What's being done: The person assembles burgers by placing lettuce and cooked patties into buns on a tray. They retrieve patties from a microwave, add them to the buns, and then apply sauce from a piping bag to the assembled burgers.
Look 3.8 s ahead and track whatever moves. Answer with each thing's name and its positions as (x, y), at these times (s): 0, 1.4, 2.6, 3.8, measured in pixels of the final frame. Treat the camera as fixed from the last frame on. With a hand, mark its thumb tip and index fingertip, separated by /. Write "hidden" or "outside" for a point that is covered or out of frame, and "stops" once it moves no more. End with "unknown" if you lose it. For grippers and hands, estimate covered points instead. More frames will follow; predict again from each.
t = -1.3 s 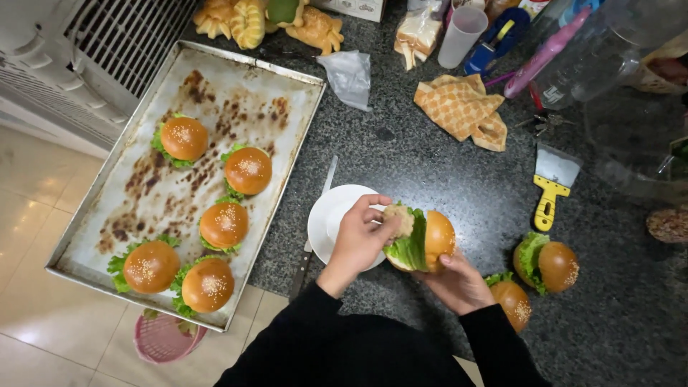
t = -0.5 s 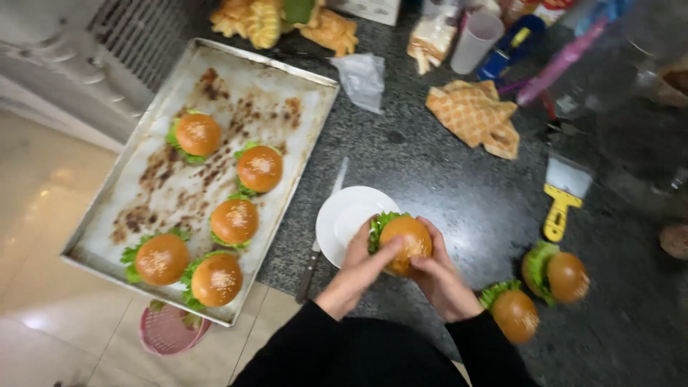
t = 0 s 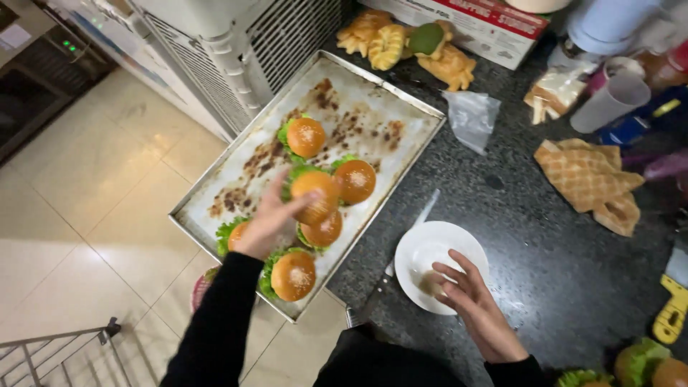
sesame burger bun with lettuce: (313, 196) (288, 192) stops
sesame burger bun with lettuce: (304, 137) (322, 134) (530, 309) (493, 296)
left hand: (322, 192)/(296, 166) (329, 127)/(306, 118) (431, 290)/(426, 275) (495, 288)/(457, 250)
right hand: (448, 287)/(448, 254) (439, 250)/(434, 237) (520, 325)/(547, 292) (497, 309)/(514, 269)

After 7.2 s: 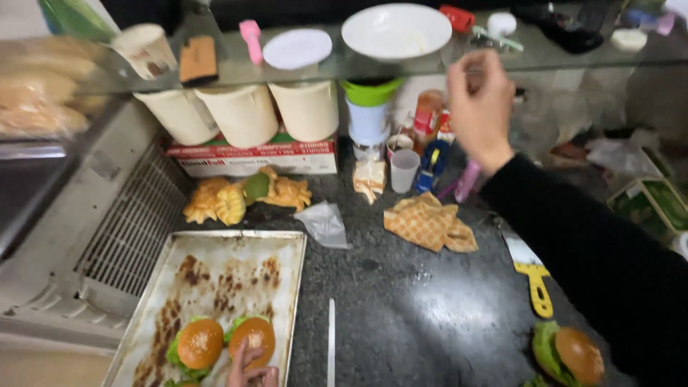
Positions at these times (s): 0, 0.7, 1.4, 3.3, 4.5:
orange checked cloth: (429, 224) (422, 222) (406, 368) (431, 258) (431, 258)
piping bag of sauce: hidden hidden hidden (543, 132) (605, 220)
left hand: (274, 364)/(242, 339) (321, 355)/(294, 324) (387, 372)/(396, 353) unknown
right hand: (458, 64)/(460, 71) (416, 239)/(424, 232) (404, 344)/(392, 345) (567, 111)/(564, 110) (648, 157)/(603, 183)

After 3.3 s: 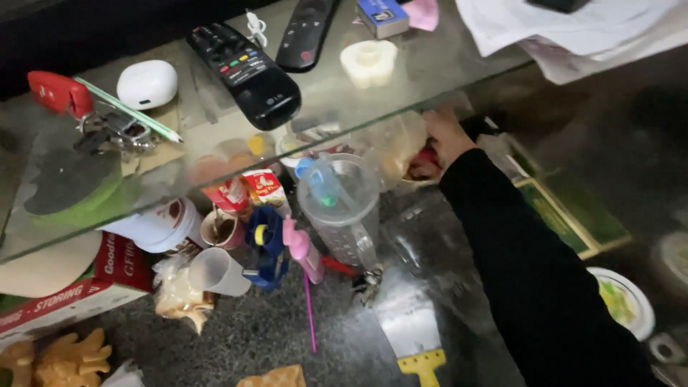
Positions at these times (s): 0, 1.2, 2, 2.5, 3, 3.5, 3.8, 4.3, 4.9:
piping bag of sauce: (400, 142) outside hidden hidden hidden hidden hidden hidden hidden
right hand: (414, 112)/(413, 109) outside unknown

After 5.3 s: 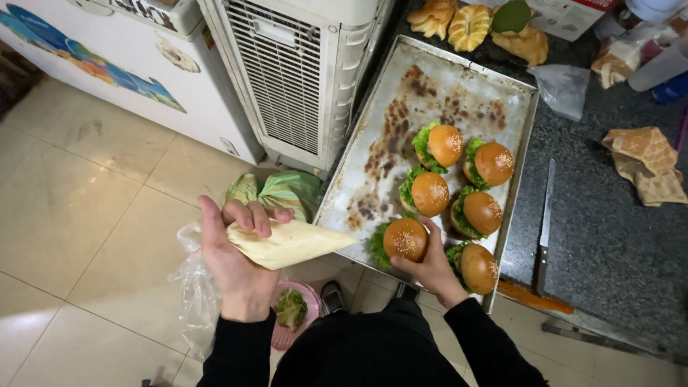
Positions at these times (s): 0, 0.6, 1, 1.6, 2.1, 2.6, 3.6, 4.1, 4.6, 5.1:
sesame burger bun with lettuce: (428, 193) (428, 193) (428, 193) (428, 193) (428, 193) (428, 193) (419, 190) (422, 186) (443, 230) (443, 241)
sesame burger bun with lettuce: (403, 241) (432, 241) (437, 247) (444, 255) (436, 252) (380, 216) (368, 217) stops
piping bag of sauce: (277, 242) (330, 232) (368, 259) (376, 260) (343, 235) (262, 220) (272, 223) (268, 230) (348, 224) (388, 253)
left hand: (195, 204)/(244, 235) (268, 169)/(321, 229) (362, 195)/(389, 257) (353, 197)/(378, 258) (307, 164)/(342, 223) (173, 193)/(226, 222) (181, 187)/(231, 226) (174, 194)/(228, 233) (283, 167)/(334, 220) (365, 182)/(384, 249)
right hand: (389, 260)/(418, 217) (459, 273)/(442, 205) (460, 270)/(430, 223) (463, 280)/(440, 217) (457, 275)/(436, 215) (386, 228)/(391, 196) (408, 202)/(439, 183) (412, 196)/(438, 166) (459, 254)/(445, 197) (455, 270)/(438, 215)

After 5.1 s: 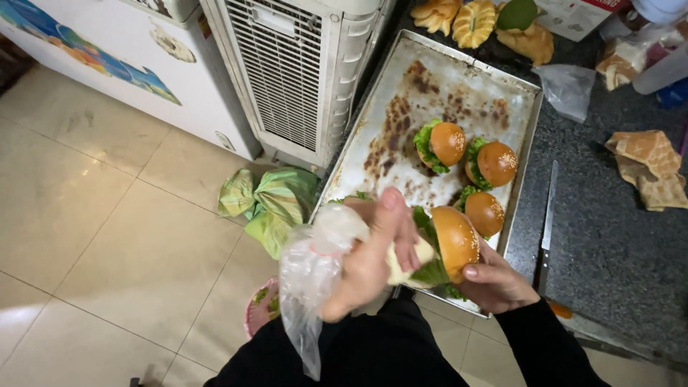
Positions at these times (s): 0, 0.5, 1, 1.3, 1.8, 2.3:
sesame burger bun with lettuce: (447, 244) (430, 245) (428, 240) (421, 204) (367, 173) (370, 178)
piping bag of sauce: (396, 256) (356, 225) (349, 233) (309, 216) (268, 230) (279, 222)
left hand: (373, 180)/(390, 252) (315, 163)/(351, 229) (296, 168)/(341, 219) (221, 180)/(272, 210) (167, 202)/(224, 232) (182, 191)/(233, 226)
right hand: (459, 274)/(442, 217) (451, 269)/(440, 214) (453, 263)/(440, 210) (452, 202)/(427, 175) (371, 169)/(381, 156) (428, 151)/(447, 140)

